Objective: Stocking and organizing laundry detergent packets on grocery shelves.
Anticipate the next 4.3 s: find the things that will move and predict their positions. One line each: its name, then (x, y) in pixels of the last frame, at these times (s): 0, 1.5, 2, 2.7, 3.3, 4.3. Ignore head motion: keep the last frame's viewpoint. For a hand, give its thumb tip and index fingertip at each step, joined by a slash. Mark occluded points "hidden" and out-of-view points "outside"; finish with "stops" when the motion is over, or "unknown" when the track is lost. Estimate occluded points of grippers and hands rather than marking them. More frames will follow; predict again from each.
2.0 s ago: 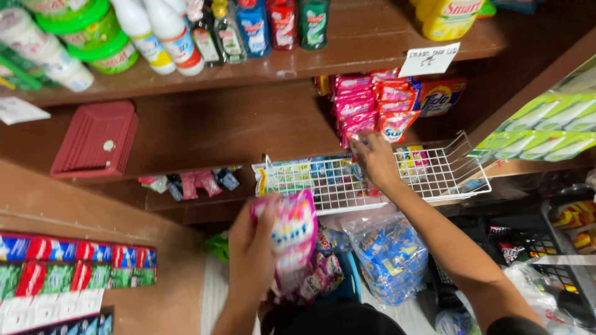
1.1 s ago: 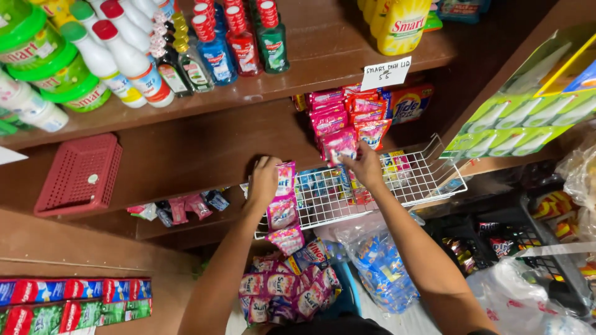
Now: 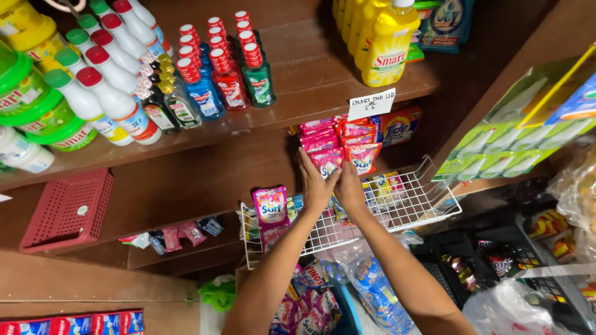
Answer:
strip of magenta Surf detergent sachets: (272, 214) (272, 214) (272, 214) (273, 248) (246, 283) outside
pink Surf detergent packet: (327, 163) (332, 167) (328, 176) stops
left hand: (339, 169)/(300, 149) (328, 180)/(318, 167) (319, 196)/(305, 185) (260, 204)/(258, 203) (233, 238)/(225, 231) outside/(263, 310)
right hand: (333, 176)/(341, 167) (337, 181)/(346, 177) (345, 193)/(352, 184) (299, 244)/(298, 236) (279, 256)/(271, 246) (285, 332)/(276, 323)

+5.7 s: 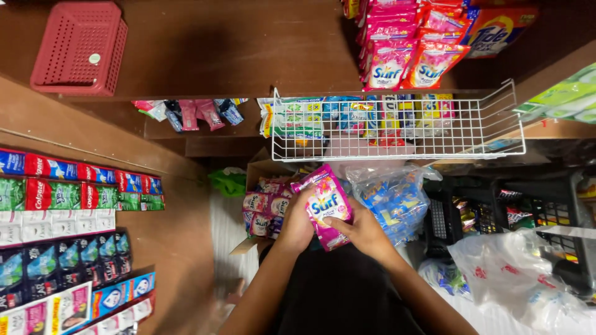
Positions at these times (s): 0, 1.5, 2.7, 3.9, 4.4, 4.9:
strip of magenta Surf detergent sachets: (325, 207) (315, 194) (327, 223) (326, 247) (305, 248) (319, 227)
left hand: (309, 187)/(321, 186) (296, 174)/(306, 175) (317, 200)/(325, 198) (320, 224)/(324, 218) (304, 250)/(303, 222) (285, 201)/(298, 198)
right hand: (327, 219)/(331, 203) (327, 232)/(321, 216) (341, 200)/(336, 193) (347, 210)/(327, 223) (342, 189)/(323, 189) (330, 267)/(316, 248)

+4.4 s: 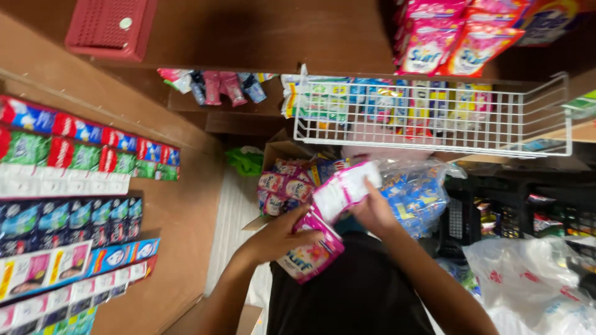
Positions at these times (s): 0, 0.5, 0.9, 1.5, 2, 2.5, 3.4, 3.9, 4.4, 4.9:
strip of magenta Surf detergent sachets: (319, 233) (335, 214) (326, 206) (308, 176) (313, 182) (318, 193) (342, 214) (335, 192) (326, 187) (315, 184)
left hand: (320, 235)/(320, 207) (303, 184)/(316, 182) (308, 177)/(312, 170) (277, 155)/(276, 143) (283, 158)/(286, 150) (285, 160)/(276, 147) (340, 196)/(344, 190) (327, 183)/(336, 179) (306, 180)/(328, 168) (304, 182)/(307, 173)
right hand: (363, 178)/(342, 176) (343, 254)/(330, 234) (332, 259)/(325, 226) (354, 238)/(353, 231) (348, 227)/(356, 221) (364, 239)/(375, 230) (351, 193)/(344, 163) (338, 203)/(361, 167) (323, 217)/(357, 170) (334, 196)/(351, 165)

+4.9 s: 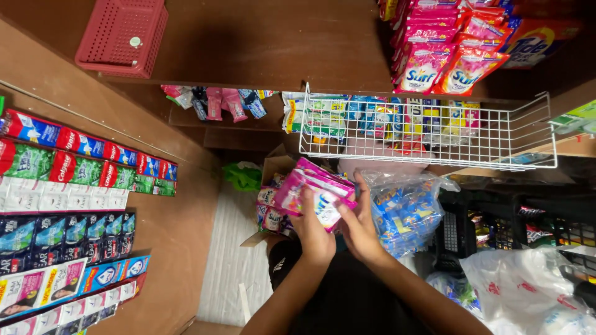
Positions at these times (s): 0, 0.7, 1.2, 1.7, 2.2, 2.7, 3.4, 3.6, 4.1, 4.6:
strip of magenta Surf detergent sachets: (318, 195) (339, 194) (344, 211) (343, 215) (334, 225) (340, 221) (350, 246) (351, 247) (340, 247) (341, 239)
left hand: (307, 193)/(309, 184) (355, 201)/(324, 181) (341, 203)/(341, 180) (335, 197)/(343, 187) (331, 205)/(324, 202) (330, 204)/(331, 197) (372, 225)/(377, 217) (376, 224)/(381, 215) (347, 225)/(353, 219) (359, 220)/(363, 214)
right hand: (337, 206)/(352, 176) (381, 186)/(341, 178) (372, 191)/(342, 184) (362, 196)/(349, 189) (353, 199)/(341, 194) (360, 199)/(350, 191) (360, 200)/(336, 204) (350, 208)/(336, 209) (367, 207)/(329, 207) (363, 203)/(331, 203)

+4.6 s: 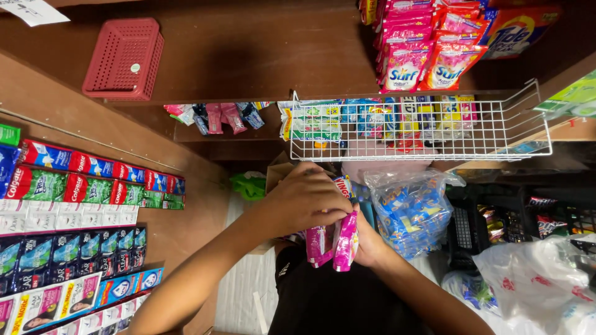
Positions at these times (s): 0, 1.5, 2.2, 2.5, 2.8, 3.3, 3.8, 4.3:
strip of magenta Surf detergent sachets: (333, 240) (314, 196) (314, 198) (318, 201) (321, 202) (319, 207) (320, 230) (307, 204)
left hand: (341, 219)/(345, 213) (280, 198)/(308, 178) (276, 192)/(307, 176) (276, 192)/(313, 179) (281, 191)/(317, 183) (305, 197)/(317, 191) (298, 213)/(321, 209) (290, 192)/(290, 192)
right hand: (358, 203)/(327, 205) (316, 223)/(337, 187) (324, 232)/(334, 204) (326, 235)/(340, 218) (324, 231)/(345, 215) (329, 218)/(343, 207) (314, 238)/(328, 202) (316, 222)/(325, 187)

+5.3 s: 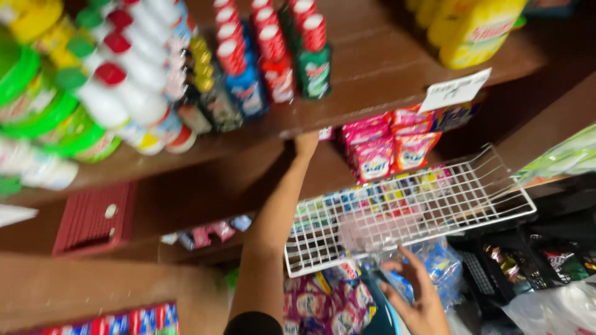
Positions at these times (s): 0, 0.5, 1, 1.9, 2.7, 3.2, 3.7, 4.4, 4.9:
second strip of magenta Surf sachets: (348, 312) (348, 312) (348, 312) (348, 312) (348, 312) (345, 320) (345, 323) (347, 323) outside
left hand: (313, 124)/(310, 116) (329, 129)/(326, 120) (336, 127)/(330, 111) outside/(305, 320) (289, 332)/(304, 307) outside outside outside outside/(301, 331)
right hand: (384, 289)/(402, 250) (381, 282)/(398, 246) (370, 287)/(374, 252) outside outside (351, 322)/(343, 310) (349, 324)/(336, 302) (350, 323)/(350, 320) outside

